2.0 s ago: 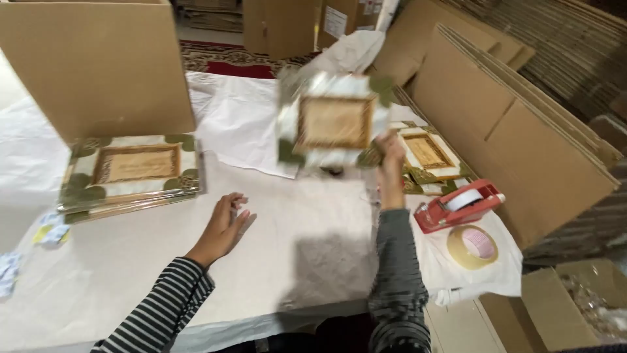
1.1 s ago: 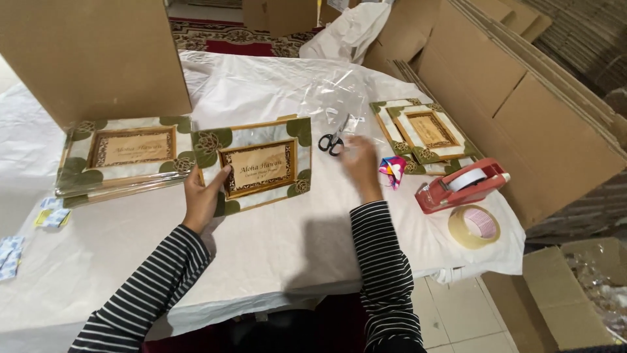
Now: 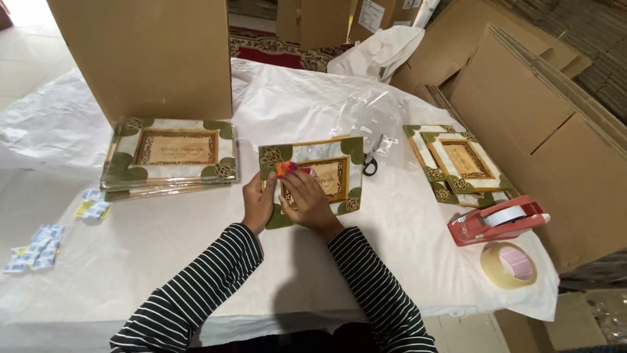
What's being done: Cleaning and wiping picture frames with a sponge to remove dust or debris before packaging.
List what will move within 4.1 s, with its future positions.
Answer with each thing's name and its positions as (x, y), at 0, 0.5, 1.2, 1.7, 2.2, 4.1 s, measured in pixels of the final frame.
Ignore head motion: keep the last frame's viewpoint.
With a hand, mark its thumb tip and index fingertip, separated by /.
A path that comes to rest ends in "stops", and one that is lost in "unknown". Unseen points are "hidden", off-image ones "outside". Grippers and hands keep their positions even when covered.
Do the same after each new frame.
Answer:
multicolored wiping cloth: (289, 170) (296, 184) (304, 169) (324, 169) (302, 185) (337, 170)
left hand: (273, 172)/(279, 166) (269, 173)/(274, 167) (271, 171)/(275, 163) (285, 175)/(280, 172) (286, 181)/(277, 175) outside/(342, 341)
right hand: (280, 196)/(281, 179) (293, 194)/(291, 192) (299, 180)/(294, 171) (332, 171)/(327, 167) (302, 192)/(299, 185) (343, 170)/(347, 173)

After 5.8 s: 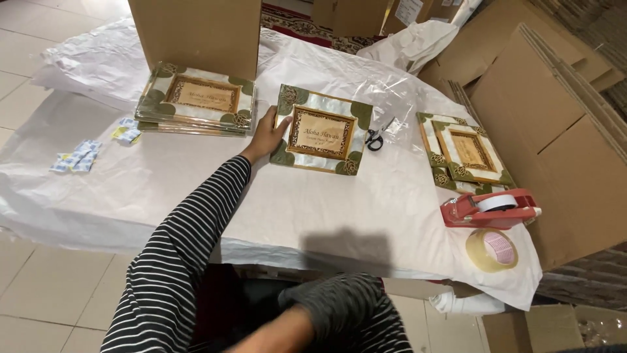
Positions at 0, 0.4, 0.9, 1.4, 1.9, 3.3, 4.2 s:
multicolored wiping cloth: hidden (303, 124) (309, 128) (313, 130) (313, 135) (325, 124) (308, 134)
left hand: (294, 116)/(288, 112) (289, 119)/(276, 109) (288, 123)/(286, 111) stops
right hand: outside (301, 132)/(301, 131) (309, 139)/(307, 138) (314, 137)/(312, 139) (317, 140)/(315, 142) (326, 133)/(322, 129) (305, 143)/(302, 142)

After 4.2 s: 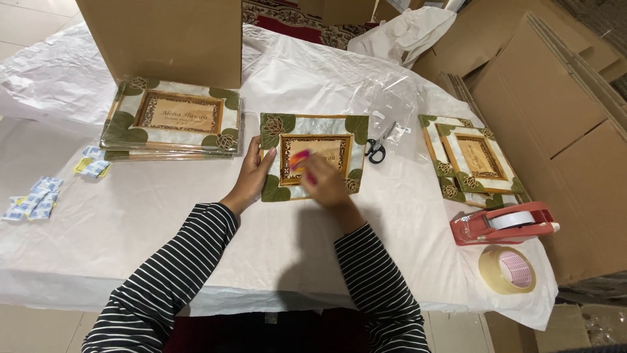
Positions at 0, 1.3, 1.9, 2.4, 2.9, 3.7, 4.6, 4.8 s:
multicolored wiping cloth: (302, 162) (299, 176) (295, 176) (344, 143) (296, 157) (316, 139) (323, 131) (361, 122)
left hand: (274, 148)/(273, 134) (288, 159)/(268, 136) (286, 159)/(266, 136) (292, 161)/(273, 136) (297, 170)/(277, 144) (295, 173)/(278, 147) stops
right hand: (298, 171)/(295, 171) (302, 186)/(300, 183) (296, 184)/(295, 185) (341, 151)/(342, 142) (292, 172)/(290, 159) (290, 177)/(304, 143) (290, 170)/(306, 131) (318, 156)/(347, 127)

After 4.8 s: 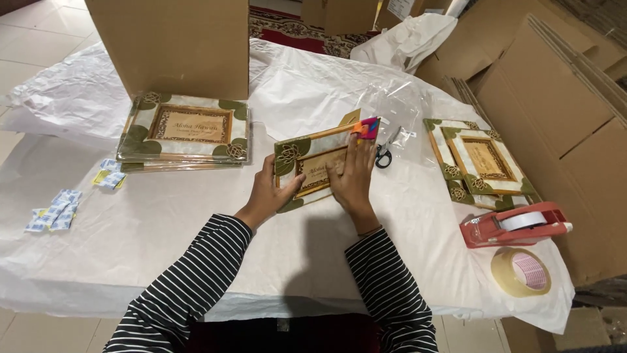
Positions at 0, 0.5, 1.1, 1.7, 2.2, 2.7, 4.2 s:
green and white picture frame: (326, 167) (326, 167) (325, 169) (331, 168) (338, 171) (330, 166) (307, 161)
multicolored wiping cloth: (366, 128) (362, 131) (369, 126) (355, 136) (333, 154) (298, 161) (286, 186)
left hand: (304, 180)/(289, 155) (307, 180)/(288, 156) (310, 182)/(288, 158) (310, 186)/(292, 161) (312, 192)/(297, 171) (301, 182)/(288, 158) (272, 152)/(260, 144)
right hand: (325, 163)/(353, 133) (322, 163)/(349, 134) (337, 156)/(360, 129) (322, 178)/(340, 143) (309, 190)/(324, 161) (283, 212)/(287, 173) (280, 213)/(285, 201)

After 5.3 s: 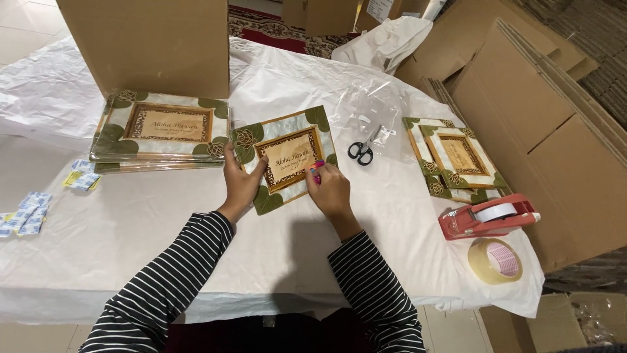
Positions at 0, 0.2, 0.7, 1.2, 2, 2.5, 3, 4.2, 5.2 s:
green and white picture frame: (289, 159) (288, 159) (288, 159) (290, 159) (291, 159) (292, 159) (305, 167) (325, 177) (309, 160)
multicolored wiping cloth: (316, 170) (318, 173) (317, 160) (319, 152) (314, 152) (316, 152) (339, 152) (370, 157) (301, 168)
left hand: (268, 158)/(236, 140) (267, 157)/(235, 139) (268, 160)/(237, 142) (268, 164)/(241, 144) (268, 164)/(244, 143) (271, 165)/(249, 144) (292, 180)/(277, 165) (299, 206)/(293, 191) (288, 178)/(277, 170)
right hand: (305, 171)/(315, 178) (310, 168)/(318, 170) (295, 171)/(322, 143) (310, 167)/(319, 145) (308, 166)/(319, 143) (309, 160)/(325, 137) (323, 157)/(351, 134) (366, 166)/(367, 147) (283, 185)/(308, 151)

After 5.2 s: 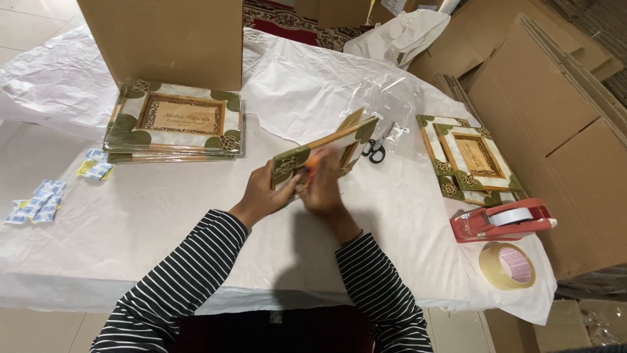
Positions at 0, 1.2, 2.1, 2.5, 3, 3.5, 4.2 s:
multicolored wiping cloth: (312, 164) (301, 174) (306, 170) (308, 169) (304, 174) (302, 175) (312, 186)
left hand: (300, 174)/(289, 166) (301, 175)/(286, 161) (307, 181)/(288, 163) (308, 183)/(289, 166) (309, 184)/(290, 163) (306, 182)/(286, 163) (299, 177)/(284, 162)
right hand: (294, 181)/(320, 147) (300, 178)/(297, 176) (310, 166)/(308, 165) (309, 168)/(307, 167) (299, 177)/(298, 176) (299, 179)/(299, 179) (313, 184)/(314, 190)

